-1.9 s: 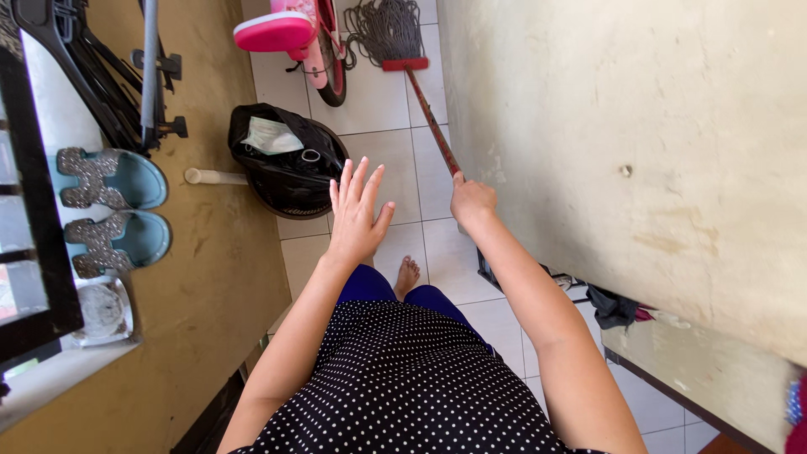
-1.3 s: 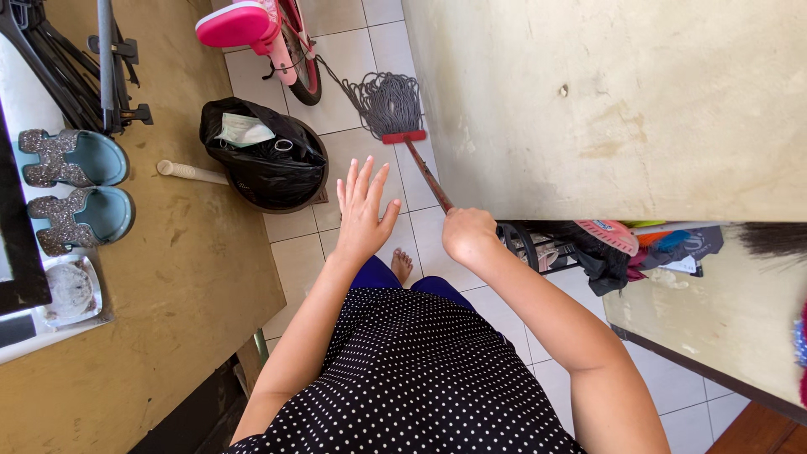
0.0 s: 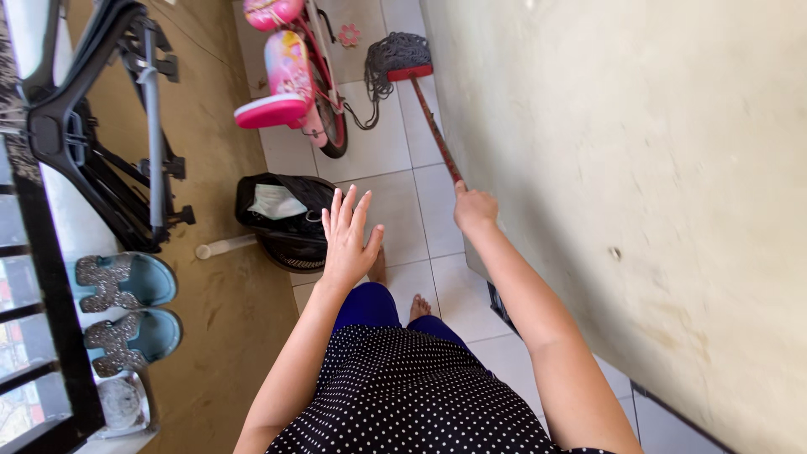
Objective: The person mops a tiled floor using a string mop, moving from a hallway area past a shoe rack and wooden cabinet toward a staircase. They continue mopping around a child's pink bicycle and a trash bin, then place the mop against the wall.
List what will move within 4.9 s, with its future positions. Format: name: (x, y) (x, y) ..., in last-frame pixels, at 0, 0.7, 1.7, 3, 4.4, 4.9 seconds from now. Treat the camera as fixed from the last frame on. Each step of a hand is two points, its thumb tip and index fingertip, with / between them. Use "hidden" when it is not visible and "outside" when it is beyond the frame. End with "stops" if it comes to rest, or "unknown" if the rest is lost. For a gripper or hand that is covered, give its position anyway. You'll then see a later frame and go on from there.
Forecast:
string mop with yellow-tipped handle: (429, 116) (419, 88) (458, 289) (368, 113) (435, 295) (469, 374)
left hand: (379, 228)/(367, 194) (348, 212)/(331, 178) (445, 339)/(439, 308) (333, 250)/(315, 218) (444, 357)/(429, 327) (457, 373)/(454, 342)
right hand: (468, 200)/(464, 182) (458, 172)/(453, 152) (517, 363)/(506, 344) (432, 181)/(420, 161) (488, 351)/(483, 334) (510, 397)/(508, 384)

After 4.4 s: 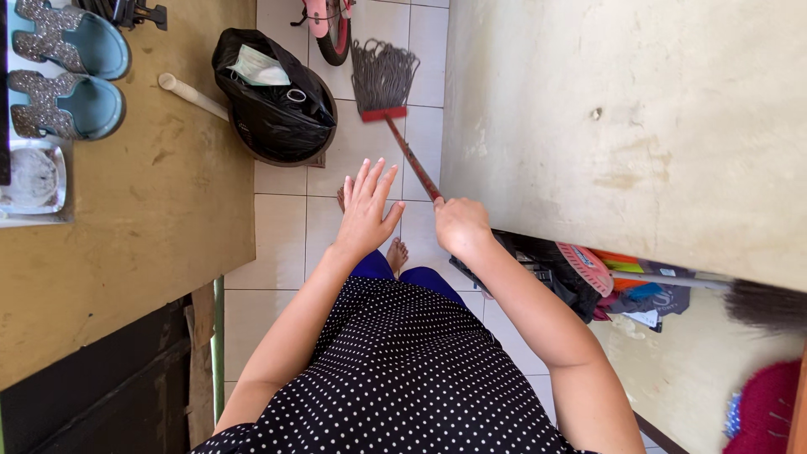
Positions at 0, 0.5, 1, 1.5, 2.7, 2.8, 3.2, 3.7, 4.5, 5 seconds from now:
string mop with yellow-tipped handle: (406, 149) (424, 210) (393, 148) (329, 55) outside outside outside outside outside outside
child's pink bicycle: (328, 15) (328, 15) (328, 15) (328, 15) outside outside outside outside outside outside
left hand: (402, 205)/(394, 166) (410, 226)/(415, 189) (408, 164)/(399, 136) (331, 33)/(321, 25) outside outside outside outside outside outside
right hand: (446, 215)/(444, 204) (460, 237)/(460, 232) (383, 148)/(384, 118) (383, 6)/(362, 19) outside outside outside outside outside outside

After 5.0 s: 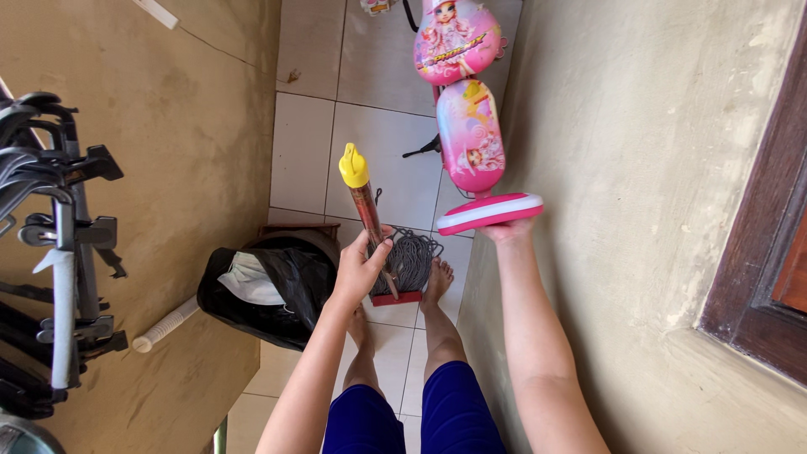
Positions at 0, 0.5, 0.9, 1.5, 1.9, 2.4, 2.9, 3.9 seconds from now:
string mop with yellow-tipped handle: (376, 236) (366, 249) (361, 281) (345, 419) outside outside (247, 377) (30, 169)
left hand: (389, 243)/(387, 231) (379, 255)/(375, 244) (371, 294)/(364, 282) (366, 407)/(359, 385) outside/(329, 453) outside (280, 384)/(276, 367) (98, 199)/outside
right hand: (524, 195)/(493, 189) (519, 201)/(484, 196) (471, 256)/(462, 246) (328, 444)/(333, 436) outside outside (226, 415)/(243, 409) (182, 46)/(171, 26)

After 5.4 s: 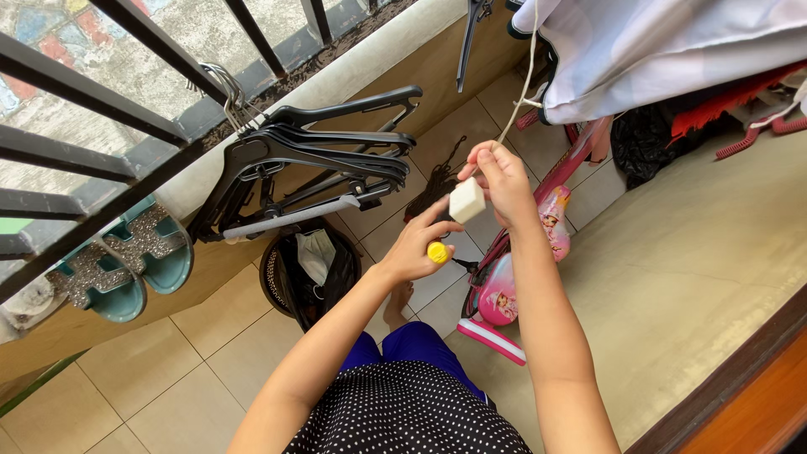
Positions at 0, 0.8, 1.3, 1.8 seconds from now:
string mop with yellow-tipped handle: (436, 221) (428, 224) (413, 241) (381, 247)
white cord with plug: (468, 199) (443, 184) (404, 71) hidden
left hand: (452, 250)/(460, 230) (443, 247)/(442, 197) (426, 265)/(436, 247) (391, 266)/(382, 219)
right hand: (483, 148)/(472, 159) (435, 216)/(428, 215) (438, 60)/(424, 70) outside

